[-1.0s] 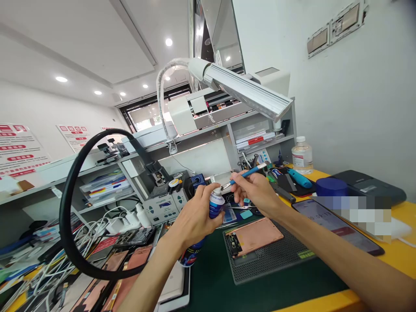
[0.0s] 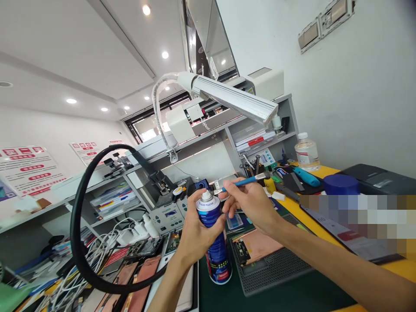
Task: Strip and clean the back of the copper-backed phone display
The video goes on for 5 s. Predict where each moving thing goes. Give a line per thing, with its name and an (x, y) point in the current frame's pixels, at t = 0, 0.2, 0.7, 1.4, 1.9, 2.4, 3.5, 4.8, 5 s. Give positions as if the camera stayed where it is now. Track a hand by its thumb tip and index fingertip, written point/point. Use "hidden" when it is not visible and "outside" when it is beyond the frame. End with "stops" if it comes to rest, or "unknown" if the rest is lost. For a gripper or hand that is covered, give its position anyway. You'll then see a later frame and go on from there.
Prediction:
blue aerosol spray can: (215, 238) (213, 239) (213, 241) (214, 241) (205, 229) (195, 226) (190, 221) stops
blue double-ended brush: (242, 183) (229, 175) (216, 168) (219, 170) (237, 178) (241, 209) (244, 221) (247, 234) (245, 232)
copper-backed phone display: (261, 246) (261, 246) (261, 246) (261, 246) (261, 246) (261, 246) (256, 243) (259, 258) (260, 260)
left hand: (221, 214)/(205, 191) (220, 216)/(204, 195) (220, 218)/(204, 196) (220, 216)/(205, 196) (212, 210)/(185, 187) (203, 212)/(174, 192) (241, 262)/(233, 230) (245, 282)/(237, 245) (244, 284)/(240, 249)
right hand: (222, 179)/(224, 188) (211, 176)/(219, 193) (201, 176)/(210, 186) (203, 176)/(212, 184) (222, 185)/(231, 192) (234, 219)/(241, 223) (238, 227)/(244, 233) (243, 243)/(244, 243) (240, 242)/(244, 243)

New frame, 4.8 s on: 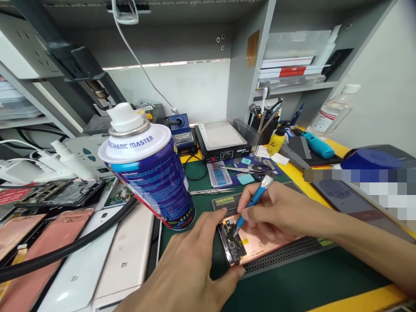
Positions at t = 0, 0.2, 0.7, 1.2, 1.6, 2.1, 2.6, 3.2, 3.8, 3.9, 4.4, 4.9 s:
blue double-ended brush: (252, 205) (251, 203) (249, 209) (251, 200) (253, 203) (254, 201) (257, 201) (257, 202) (256, 198) (255, 201) (287, 183) (272, 194)
left hand: (235, 263)/(226, 212) (232, 264)/(231, 218) (242, 280)/(222, 215) (233, 262)/(222, 214) (232, 265)/(230, 216) (229, 260)/(230, 215) (230, 260)/(231, 214) (229, 261)/(229, 214) (229, 262)/(231, 217) (229, 262)/(231, 216) (224, 266)/(233, 217) (222, 265)/(226, 210)
right hand: (243, 216)/(243, 215) (241, 216)/(246, 217) (244, 190)/(247, 201) (239, 203)/(265, 216) (232, 220)/(243, 220) (232, 219)/(240, 223) (232, 222)/(240, 222) (233, 218)/(239, 223) (233, 217)/(237, 221) (233, 221)/(239, 224) (253, 192)/(259, 203) (245, 202)/(252, 218)

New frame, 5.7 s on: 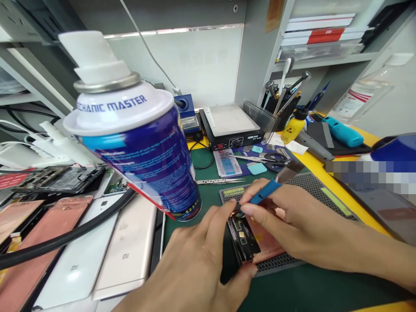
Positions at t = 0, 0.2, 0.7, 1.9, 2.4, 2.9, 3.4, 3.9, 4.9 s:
blue aerosol spray can: (143, 152) (143, 152) (143, 152) (168, 167) (195, 212) (195, 229) (197, 231) hidden hidden
blue double-ended brush: (265, 191) (261, 195) (260, 191) (315, 144) (327, 137) (326, 138) (321, 138) (320, 138) (262, 206)
copper-backed phone display: (269, 234) (270, 232) (269, 230) (274, 225) stops
left hand: (243, 261)/(241, 203) (245, 262)/(242, 201) (250, 267)/(243, 201) unknown
right hand: (245, 209)/(245, 214) (244, 210)/(242, 215) (244, 209)/(239, 216) (295, 153)/(284, 170) (298, 144)/(293, 160) (306, 144)/(297, 160) (301, 142)/(288, 158) (292, 144)/(287, 161) (252, 232)/(260, 233)

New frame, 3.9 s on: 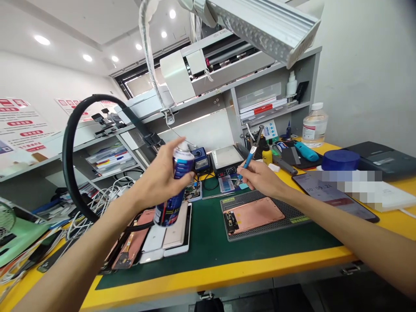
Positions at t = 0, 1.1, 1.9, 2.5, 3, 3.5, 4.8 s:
blue double-ended brush: (247, 164) (229, 197) (237, 192) (241, 194) (239, 196) (236, 191) (232, 191)
copper-backed phone display: (254, 217) (254, 217) (250, 219) (252, 220) (252, 220) (252, 222) (252, 226)
left hand: (192, 175)/(185, 140) (180, 206)/(169, 192) (229, 229)/(227, 202) (228, 229)/(226, 199) (227, 230)/(225, 200) (227, 231)/(223, 199) (227, 234)/(224, 198)
right hand: (234, 168)/(239, 176) (224, 208)/(229, 210) (227, 204)/(233, 208) (227, 207)/(234, 209) (227, 212)/(233, 210) (225, 207)/(232, 204) (222, 203)/(227, 207)

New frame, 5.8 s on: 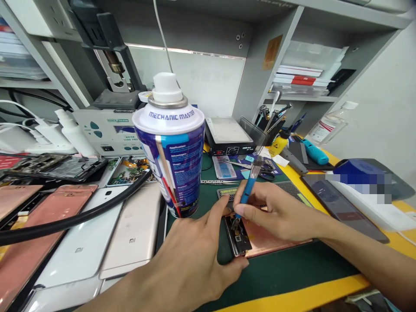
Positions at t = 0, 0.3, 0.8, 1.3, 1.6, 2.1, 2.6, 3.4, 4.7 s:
blue double-ended brush: (246, 192) (247, 191) (262, 201) (261, 201) (262, 199) (274, 182) (261, 200) (269, 185) (262, 204)
copper-backed phone display: (265, 232) (265, 233) (263, 234) (262, 236) (263, 238) (267, 234) (263, 234) (269, 233) (280, 235)
left hand: (238, 255)/(231, 194) (238, 256)/(234, 193) (237, 256)/(227, 198) (237, 259)/(229, 198) (234, 256)/(228, 199) (243, 255)/(241, 200) (242, 252)/(237, 199) (236, 261)/(238, 223) (242, 259)/(250, 241)
right hand: (237, 207)/(239, 211) (237, 204)/(238, 209) (239, 211)/(247, 213) (239, 208)/(250, 217) (243, 205)/(256, 215) (254, 188)/(264, 200) (244, 208)/(254, 214) (253, 192)/(260, 200) (256, 195)/(262, 205)

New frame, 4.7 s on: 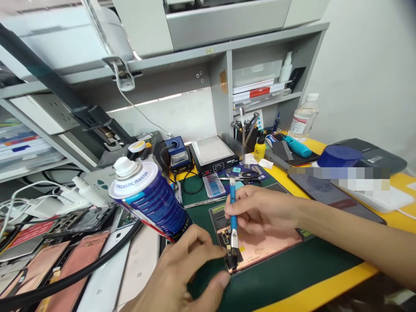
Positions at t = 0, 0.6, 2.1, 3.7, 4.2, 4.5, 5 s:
blue aerosol spray can: (151, 201) (151, 201) (160, 209) (183, 163) (178, 166) (178, 166) (183, 166)
blue double-ended brush: (233, 218) (239, 228) (241, 183) (241, 185) (242, 183) (241, 186) (241, 187)
copper-backed phone display: (259, 243) (272, 249) stops
left hand: (222, 273)/(230, 254) (224, 229)/(232, 223) (167, 207)/(129, 196) (188, 155)/(177, 154) (187, 165)/(170, 158) (188, 167)/(170, 158) (190, 163)/(177, 159)
right hand: (225, 212)/(234, 219) (228, 218)/(244, 229) (231, 182)/(239, 193) (233, 183)/(242, 194) (233, 185)/(243, 195) (232, 185)/(240, 195) (231, 185)/(244, 195)

